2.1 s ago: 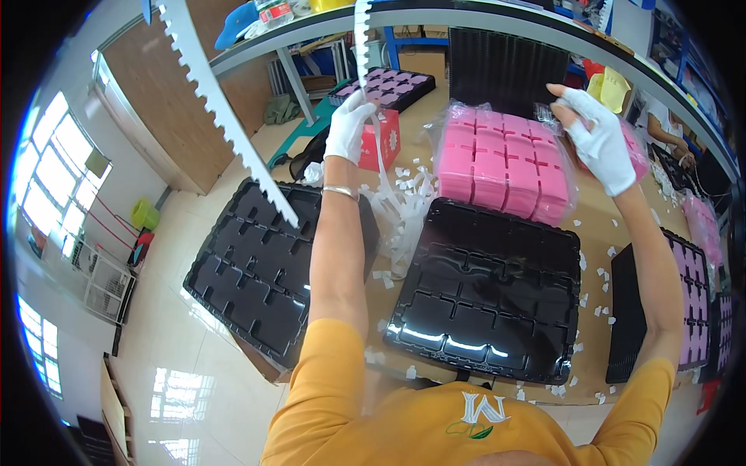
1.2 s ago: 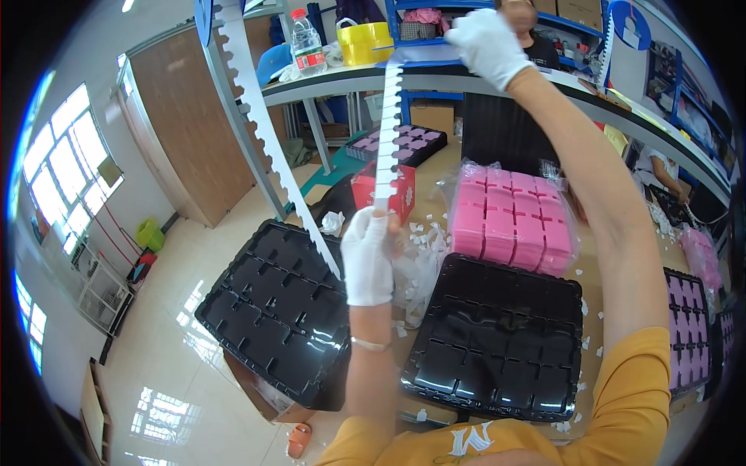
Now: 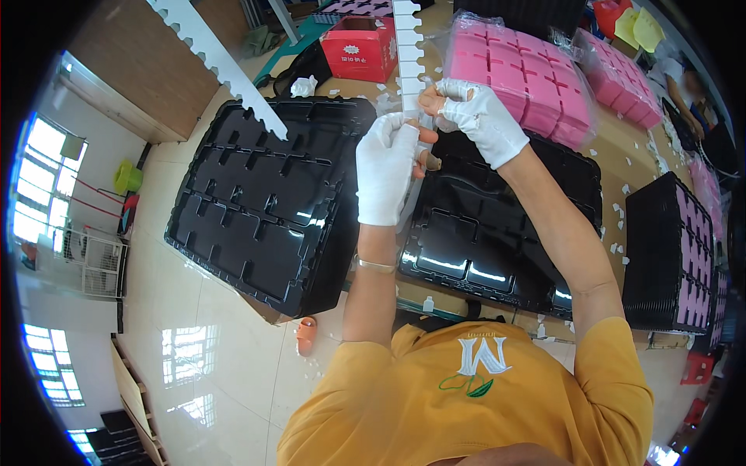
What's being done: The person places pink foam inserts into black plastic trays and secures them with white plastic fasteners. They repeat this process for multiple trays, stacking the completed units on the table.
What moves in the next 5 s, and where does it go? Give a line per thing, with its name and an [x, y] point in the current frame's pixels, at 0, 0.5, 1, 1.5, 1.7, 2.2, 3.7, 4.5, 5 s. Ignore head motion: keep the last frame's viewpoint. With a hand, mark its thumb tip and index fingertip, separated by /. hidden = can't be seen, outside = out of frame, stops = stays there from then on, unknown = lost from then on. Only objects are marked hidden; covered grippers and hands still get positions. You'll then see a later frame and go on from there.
white strip of adhesive tabs: [409, 64] [414, 66] [384, 67] [391, 63] [397, 59] [408, 170] [392, 24] outside [386, 24]
small white adhesive tab: [411, 103] [419, 99] [465, 138] stops
small white adhesive tab: hidden hidden hidden hidden [397, 83] [435, 184] [439, 242] stops
small white adhesive tab: hidden hidden hidden hidden hidden hidden [429, 63] [583, 185] [583, 185]
left hand: [414, 125]/[419, 119] [394, 121]/[396, 113] [391, 106]/[393, 102] [397, 106]/[406, 106] [398, 107]/[407, 106] [377, 95]/[373, 87] [394, 85]/[395, 81] [372, 72]/[379, 77] [397, 85]/[401, 76]
right hand: [422, 101]/[419, 100] [422, 98]/[426, 100] [467, 139]/[466, 131] [424, 87]/[423, 88] [399, 82]/[403, 80] [442, 180]/[450, 178] [436, 62]/[439, 73] [577, 188]/[582, 176] [421, 55]/[418, 56]

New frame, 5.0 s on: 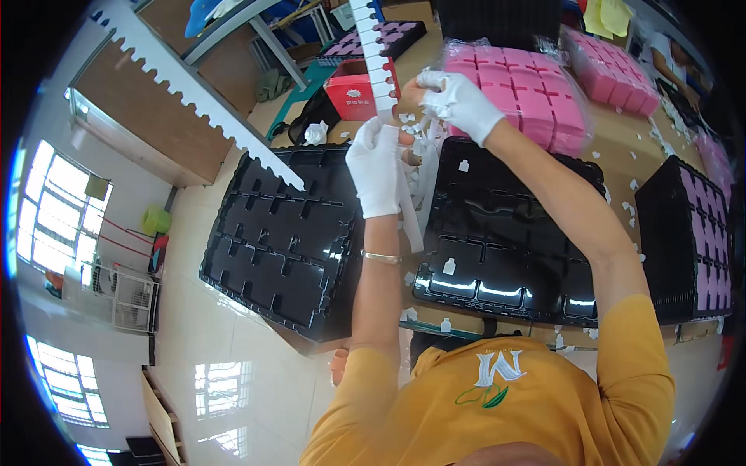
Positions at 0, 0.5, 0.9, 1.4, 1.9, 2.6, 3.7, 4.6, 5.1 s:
white strip of adhesive tabs: [378, 68] [368, 63] [368, 43] [387, 56] [389, 69] [411, 68] stops
small white adhesive tab: hidden [399, 101] [595, 280] [589, 288] stops
left hand: [392, 127]/[396, 118] [371, 123]/[370, 113] [355, 103]/[358, 102] [386, 125]/[386, 121] [407, 126]/[410, 126] [454, 165]/[452, 158] [447, 155]/[442, 141] [449, 166]/[449, 157] [449, 165]/[452, 156]
right hand: [409, 95]/[409, 95] [405, 102]/[415, 109] [599, 280]/[602, 273] [569, 243]/[573, 231] [397, 84]/[402, 85] [581, 138]/[577, 131] [614, 199]/[610, 195] stops

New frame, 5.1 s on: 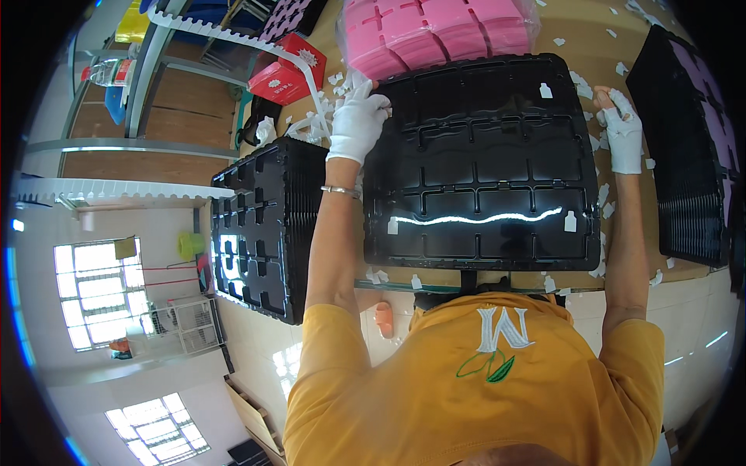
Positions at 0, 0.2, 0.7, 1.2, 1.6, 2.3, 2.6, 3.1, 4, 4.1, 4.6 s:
left hand: [384, 112]/[384, 101] [385, 107]/[384, 97] [381, 107]/[380, 98] [378, 105]/[375, 95] [381, 107]/[381, 100] [385, 105]/[384, 99] [387, 109]/[386, 101] [367, 112]/[368, 104] [391, 226]/[390, 213] stops

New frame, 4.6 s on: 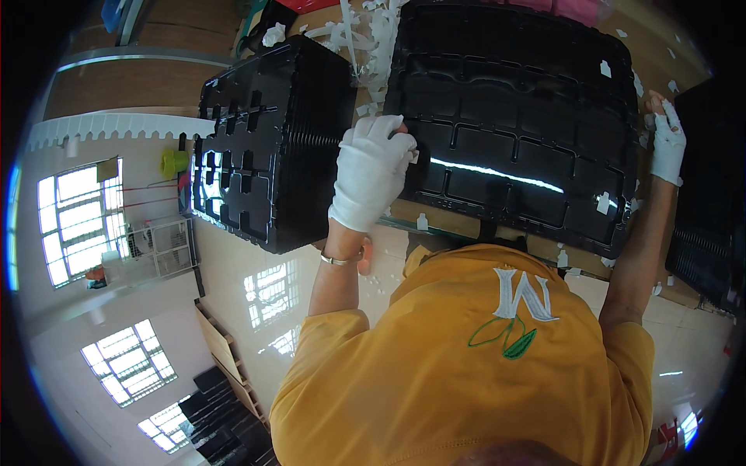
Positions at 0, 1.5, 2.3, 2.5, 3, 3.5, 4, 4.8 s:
left hand: [406, 154]/[409, 145] [566, 54]/[564, 41] [591, 66]/[585, 61] [589, 65]/[584, 58] [589, 65]/[587, 60] [591, 63]/[588, 58] [590, 60]/[585, 58] [586, 58]/[586, 52]
right hand: [654, 105]/[654, 94] [644, 91]/[639, 89] [646, 100]/[642, 106] [643, 96]/[638, 101] [643, 97]/[638, 100] [643, 99]/[638, 102] [648, 101]/[643, 103] [650, 98]/[645, 94]

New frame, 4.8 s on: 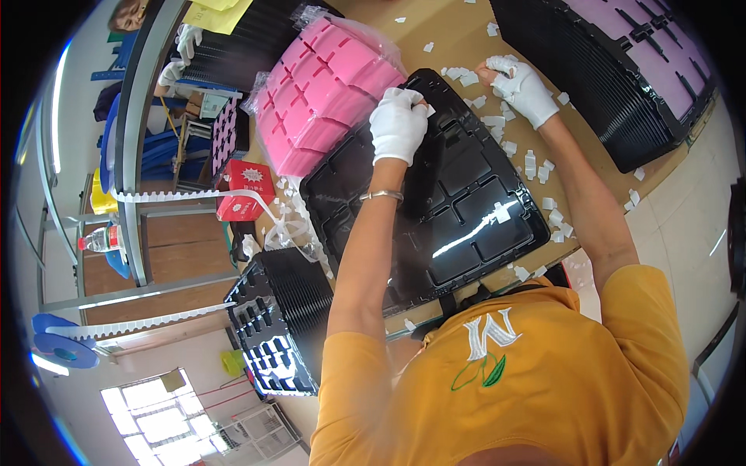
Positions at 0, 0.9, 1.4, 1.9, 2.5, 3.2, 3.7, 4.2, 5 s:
left hand: [422, 108]/[419, 102] [458, 134]/[468, 117] [492, 216]/[489, 208] [490, 202]/[492, 199] [487, 201]/[486, 187] [483, 216]/[487, 209] [488, 221]/[493, 214] [490, 203]/[488, 197] [493, 206]/[493, 203]
right hand: [481, 74]/[480, 72] [489, 67]/[486, 65] [488, 64]/[485, 63] [485, 62]/[480, 62] [475, 56]/[473, 58] [471, 69]/[471, 75] [496, 51]/[492, 54] [556, 110]/[549, 100] [543, 119]/[538, 115]

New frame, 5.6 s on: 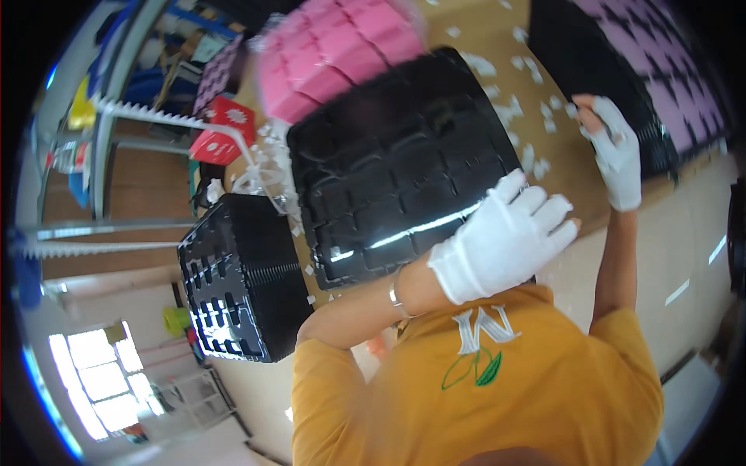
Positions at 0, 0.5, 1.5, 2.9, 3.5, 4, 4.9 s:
pink foam insert sheet: [332, 44] [332, 44] [326, 35] [303, 18] [325, 90] [376, 153] [389, 173]
left hand: [537, 235]/[559, 222] [283, 101]/[273, 90] [279, 96]/[279, 91] [291, 50]/[261, 40] [280, 175]/[277, 159] [321, 243]/[321, 236] [330, 272]/[336, 259]
right hand: [583, 115]/[577, 103] [438, 15]/[432, 7] [402, 0]/outside outside [469, 81]/[447, 59] [520, 195]/[492, 176] [530, 224]/[502, 208]

